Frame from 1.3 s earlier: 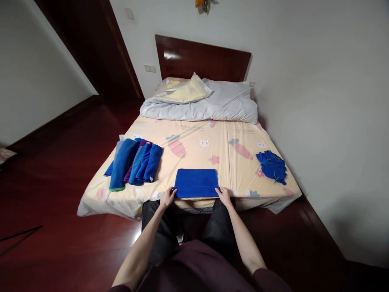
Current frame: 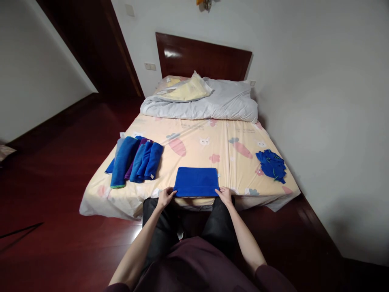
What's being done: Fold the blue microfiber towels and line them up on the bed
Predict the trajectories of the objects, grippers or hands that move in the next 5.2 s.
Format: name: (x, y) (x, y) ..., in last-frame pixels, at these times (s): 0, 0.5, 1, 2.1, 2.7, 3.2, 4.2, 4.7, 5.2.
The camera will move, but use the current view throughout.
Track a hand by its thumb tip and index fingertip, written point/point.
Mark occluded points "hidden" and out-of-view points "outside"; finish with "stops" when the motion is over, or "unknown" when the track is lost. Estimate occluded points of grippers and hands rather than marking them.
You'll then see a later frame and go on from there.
left hand: (177, 190)/(174, 191) (174, 189)/(174, 185) (182, 197)/(184, 186) (179, 186)/(179, 184) (176, 184)/(175, 189) (176, 184)/(175, 189) (181, 191)/(182, 182) (180, 189)/(186, 181) (172, 197)/(179, 189)
right hand: (215, 189)/(218, 192) (220, 188)/(220, 186) (211, 197)/(210, 187) (216, 186)/(216, 182) (217, 184)/(218, 190) (216, 184)/(220, 190) (213, 190)/(210, 182) (213, 190)/(207, 181) (217, 194)/(212, 187)

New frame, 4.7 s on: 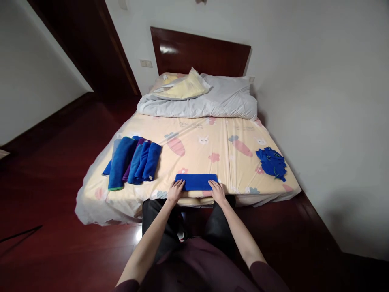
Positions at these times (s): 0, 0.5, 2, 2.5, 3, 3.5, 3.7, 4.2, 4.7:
blue microfiber towel: (196, 182) (196, 188) (195, 186) (194, 186) (191, 184) (192, 174) (187, 168) (163, 162) (162, 164)
left hand: (180, 189)/(186, 181) (172, 198)/(179, 190) (174, 186)/(171, 187) (179, 197)/(179, 198) (184, 180)/(186, 182) (182, 167)/(182, 163) (179, 164)/(179, 158) (151, 157)/(152, 152) (152, 162)/(152, 157)
right hand: (213, 190)/(207, 181) (218, 194)/(212, 187) (215, 184)/(216, 184) (214, 179)/(212, 175) (203, 187)/(203, 180) (191, 183)/(192, 176) (183, 180)/(186, 173) (157, 175)/(160, 168) (156, 175)/(159, 167)

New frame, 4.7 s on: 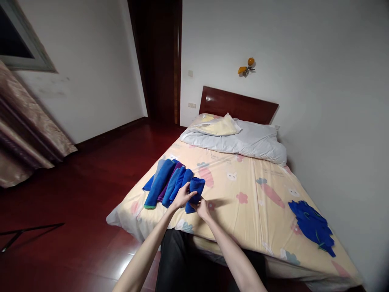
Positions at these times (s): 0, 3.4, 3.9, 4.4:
blue microfiber towel: (310, 223) (352, 201) (301, 226) outside
right hand: (190, 204)/(193, 196) outside (329, 229)/(339, 246) outside

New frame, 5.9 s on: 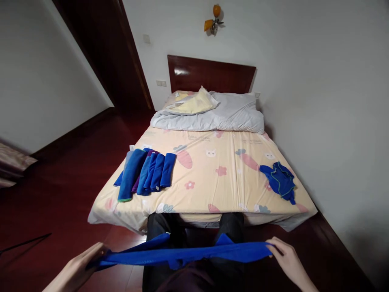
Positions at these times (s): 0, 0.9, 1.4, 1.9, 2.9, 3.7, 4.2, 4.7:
blue microfiber towel: (185, 255) (207, 222) (222, 190) (221, 162) (217, 185) (219, 176) stops
left hand: (105, 252)/(102, 261) (109, 213)/(114, 211) (171, 160)/(170, 164) (166, 166)/(170, 163) (167, 208)/(174, 204) (201, 189)/(202, 180) (202, 189)/(202, 180) (186, 187)/(186, 178)
right hand: (267, 243)/(265, 245) (318, 217)/(310, 213) (285, 169)/(285, 170) unknown

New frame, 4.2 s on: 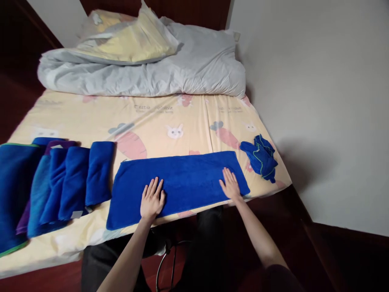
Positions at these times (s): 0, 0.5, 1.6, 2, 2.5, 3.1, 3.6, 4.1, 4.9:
left hand: (163, 192)/(163, 179) (137, 195)/(136, 182) (130, 161)/(132, 157) (140, 170)/(143, 162) (128, 170)/(125, 160) (130, 169)/(125, 159) (130, 170)/(125, 160) (119, 230)/(114, 213) (115, 264)/(118, 247)
right hand: (220, 181)/(222, 170) (229, 180)/(232, 169) (228, 178)/(231, 167) (227, 178)/(230, 167) (227, 177)/(230, 167) (208, 164)/(208, 156) (224, 157)/(227, 150) (242, 189)/(243, 179) unknown

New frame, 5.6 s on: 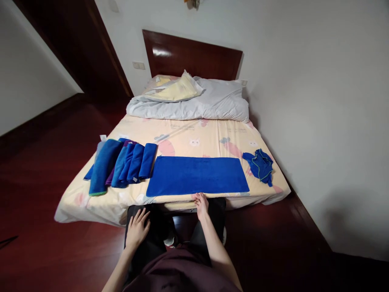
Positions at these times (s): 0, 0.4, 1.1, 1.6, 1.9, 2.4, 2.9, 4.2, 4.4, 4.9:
blue microfiber towel: (198, 175) (198, 175) (198, 175) (200, 175) (200, 175) (201, 174) (205, 172) (198, 169) (193, 181) (192, 161)
left hand: (148, 220)/(150, 212) (148, 219)/(150, 212) (187, 178)/(191, 176) (201, 160)/(203, 159) (204, 158)/(204, 157) (204, 153)/(204, 152) (204, 141)/(205, 141) (149, 143)/(152, 138) (145, 146)/(149, 141) (167, 133)/(166, 132)
right hand: (200, 194)/(200, 194) (203, 190)/(202, 194) (202, 191)/(200, 194) (202, 192)/(200, 192) (203, 192)/(199, 191) (205, 194)/(202, 194) (225, 189)/(223, 191) (251, 164)/(249, 157) (248, 161)/(246, 155) (222, 140)/(225, 137)

